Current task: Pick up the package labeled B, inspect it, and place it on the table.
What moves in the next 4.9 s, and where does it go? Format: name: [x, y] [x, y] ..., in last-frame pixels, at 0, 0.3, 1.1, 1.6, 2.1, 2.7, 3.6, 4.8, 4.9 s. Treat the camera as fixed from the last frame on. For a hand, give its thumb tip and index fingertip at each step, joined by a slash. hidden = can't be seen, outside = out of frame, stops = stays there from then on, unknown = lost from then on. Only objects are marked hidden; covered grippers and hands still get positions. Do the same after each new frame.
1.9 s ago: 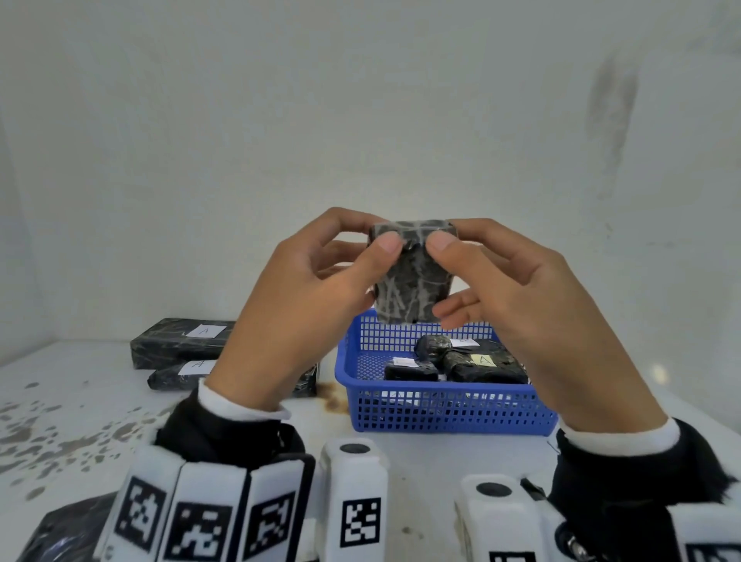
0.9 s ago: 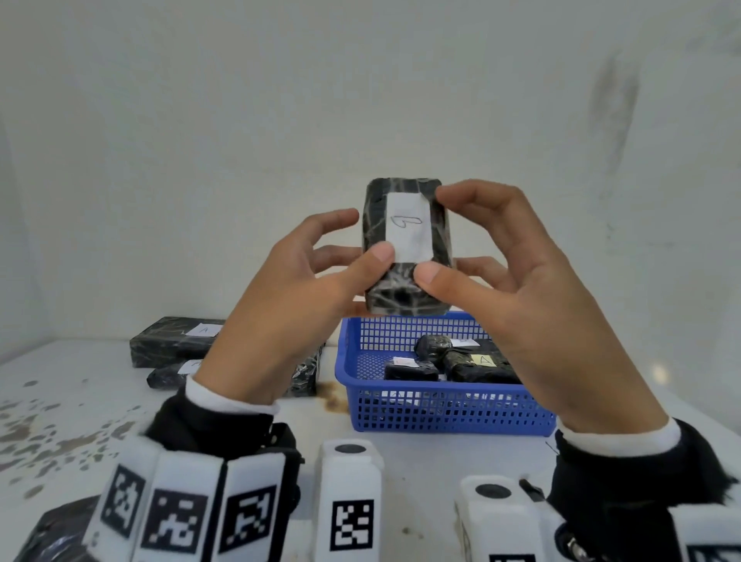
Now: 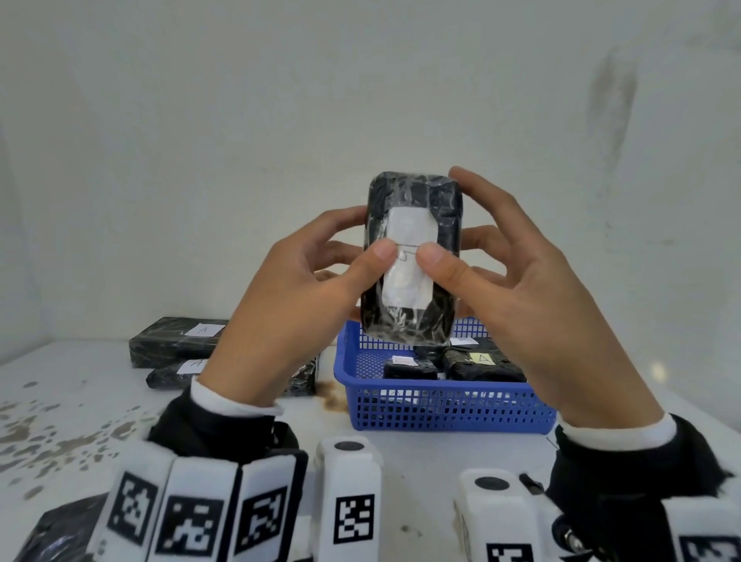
slim black wrapped package labeled B: [411, 257] [413, 272] [403, 266] [407, 271] [387, 234] [391, 252] [372, 261] [106, 372] [115, 373]
left hand: [398, 242]/[394, 202] [399, 246]/[394, 209] [378, 225]/[396, 231] [422, 274]/[411, 210] [381, 233]/[344, 197] [393, 239]/[362, 210] [353, 258]/[323, 233] [82, 361]/[64, 372] [85, 354]/[62, 360]
right hand: [422, 248]/[446, 161] [428, 243]/[442, 183] [424, 245]/[414, 222] [443, 221]/[420, 223] [437, 251]/[453, 182] [430, 251]/[447, 201] [414, 241]/[430, 236] [221, 433]/[226, 419] [221, 435]/[225, 419]

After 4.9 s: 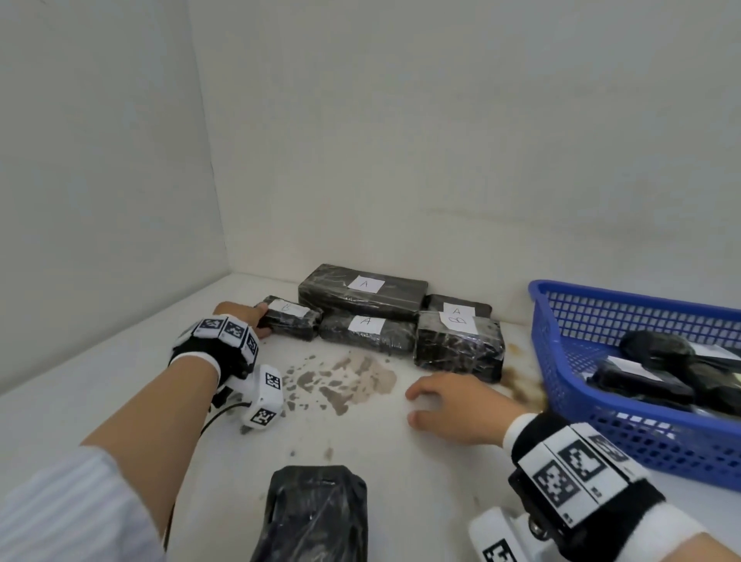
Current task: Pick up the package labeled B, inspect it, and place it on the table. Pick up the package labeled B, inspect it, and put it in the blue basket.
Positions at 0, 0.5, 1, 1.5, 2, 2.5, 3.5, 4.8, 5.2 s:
square black wrapped package labeled B: [314, 521] [314, 521] [332, 492] [642, 324] outside outside outside outside outside
left hand: [266, 294]/[245, 295] [267, 311]/[245, 318] [268, 378]/[260, 384] [709, 349]/[694, 351] outside outside outside outside outside
right hand: [406, 412]/[401, 390] [368, 426]/[367, 414] [351, 498]/[345, 461] outside outside outside outside outside outside

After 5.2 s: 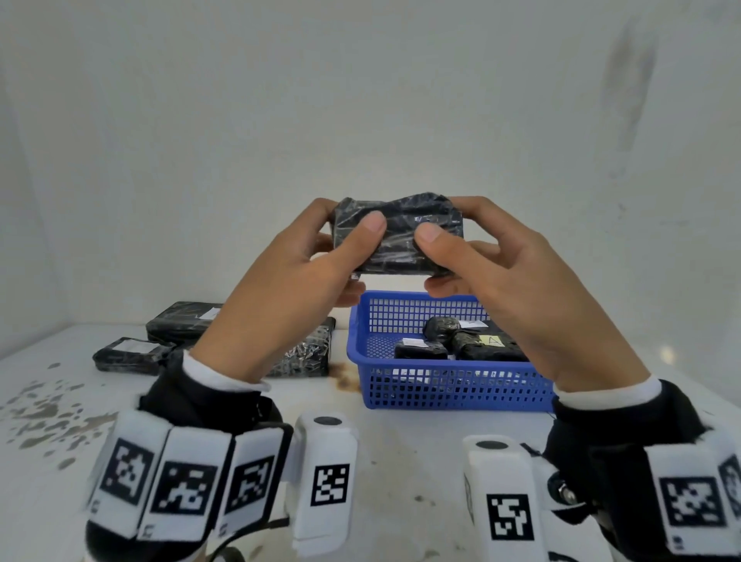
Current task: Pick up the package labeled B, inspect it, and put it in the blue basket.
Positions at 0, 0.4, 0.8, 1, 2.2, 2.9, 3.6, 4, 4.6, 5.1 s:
square black wrapped package labeled B: [397, 235] [400, 245] [408, 254] [404, 246] [408, 272] [403, 234] [405, 233] [405, 245] [411, 224] [408, 236]
left hand: [387, 213]/[384, 227] [389, 217]/[374, 243] [408, 238]/[382, 221] [406, 252]/[366, 191] [396, 233]/[396, 216] [398, 228]/[380, 206] [407, 226]/[391, 202] [394, 216]/[389, 211] [392, 239]/[371, 180] [394, 227]/[374, 193]
right hand: [419, 227]/[414, 210] [431, 218]/[422, 226] [425, 240]/[425, 231] [415, 244]/[437, 173] [435, 220]/[413, 219] [438, 218]/[431, 192] [435, 225]/[429, 190] [434, 219]/[427, 213] [424, 247]/[458, 143] [419, 241]/[435, 181]

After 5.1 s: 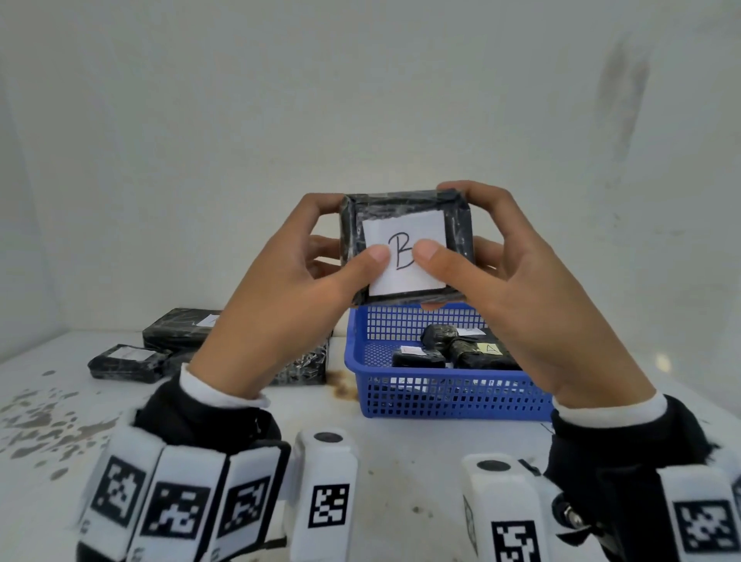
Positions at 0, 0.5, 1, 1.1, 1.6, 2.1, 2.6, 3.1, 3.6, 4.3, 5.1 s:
square black wrapped package labeled B: [406, 247] [398, 273] [403, 259] [396, 265] [396, 254] [397, 259] [401, 252] [399, 236] [394, 260] [396, 272] [386, 250]
left hand: [393, 239]/[373, 204] [382, 216]/[372, 226] [384, 255]/[382, 225] [382, 260]/[382, 212] [384, 246]/[393, 214] [391, 250]/[393, 241] [377, 233]/[376, 230] [400, 254]/[366, 191] [401, 247]/[372, 207] [396, 230]/[369, 226] [384, 228]/[371, 220]
right hand: [417, 252]/[433, 193] [415, 237]/[425, 237] [437, 241]/[442, 243] [439, 231]/[424, 215] [424, 246]/[407, 210] [421, 251]/[408, 229] [422, 268]/[422, 218] [402, 263]/[426, 178] [405, 258]/[414, 192] [417, 241]/[414, 206] [411, 253]/[391, 216]

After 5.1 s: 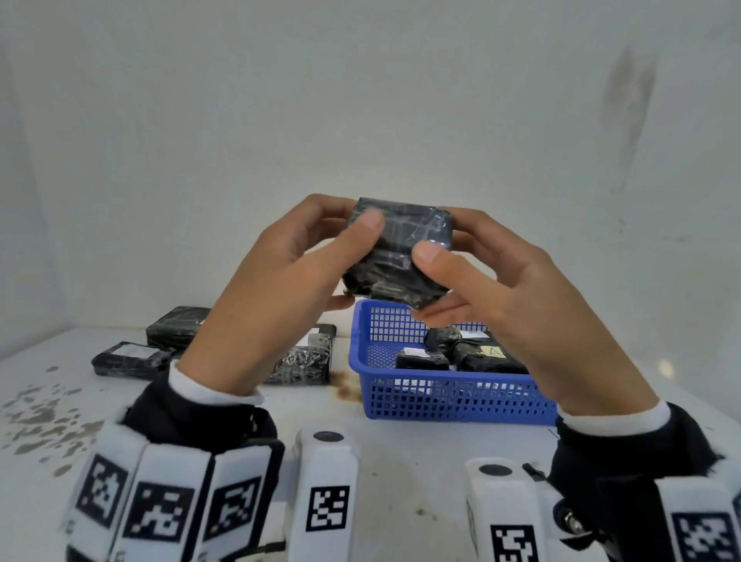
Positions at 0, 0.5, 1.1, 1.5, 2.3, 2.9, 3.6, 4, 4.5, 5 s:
square black wrapped package labeled B: [398, 251] [404, 265] [413, 253] [422, 246] [436, 286] [404, 242] [410, 268] [416, 291] [390, 315] [401, 333]
left hand: [397, 230]/[383, 222] [397, 231]/[384, 238] [374, 245]/[361, 203] [394, 251]/[373, 195] [414, 239]/[406, 235] [402, 245]/[374, 186] [397, 256]/[390, 237] [366, 298]/[351, 294] [370, 320]/[358, 306] [368, 321]/[357, 307]
right hand: [424, 255]/[403, 218] [432, 242]/[410, 250] [425, 244]/[454, 157] [424, 255]/[451, 169] [438, 238]/[434, 216] [420, 268]/[437, 182] [420, 311]/[423, 224] [420, 298]/[430, 275] [394, 322]/[398, 307] [419, 342]/[414, 323]

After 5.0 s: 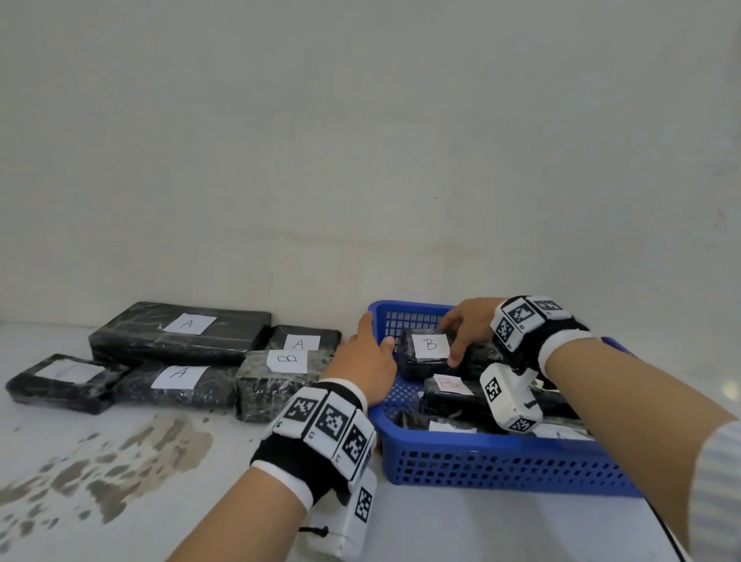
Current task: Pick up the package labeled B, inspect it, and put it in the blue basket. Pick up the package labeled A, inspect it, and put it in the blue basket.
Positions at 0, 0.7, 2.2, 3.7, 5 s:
square black wrapped package labeled B: [431, 353] [448, 369] stops
flat black wrapped package labeled A: hidden hidden [392, 410] outside hidden
left hand: [387, 336]/[371, 314] [381, 318]/[344, 280] [367, 397]/[349, 356] [726, 333]/[701, 316] unknown
right hand: [450, 363]/[441, 333] [461, 266]/[464, 273] [429, 453]/[405, 350] unknown

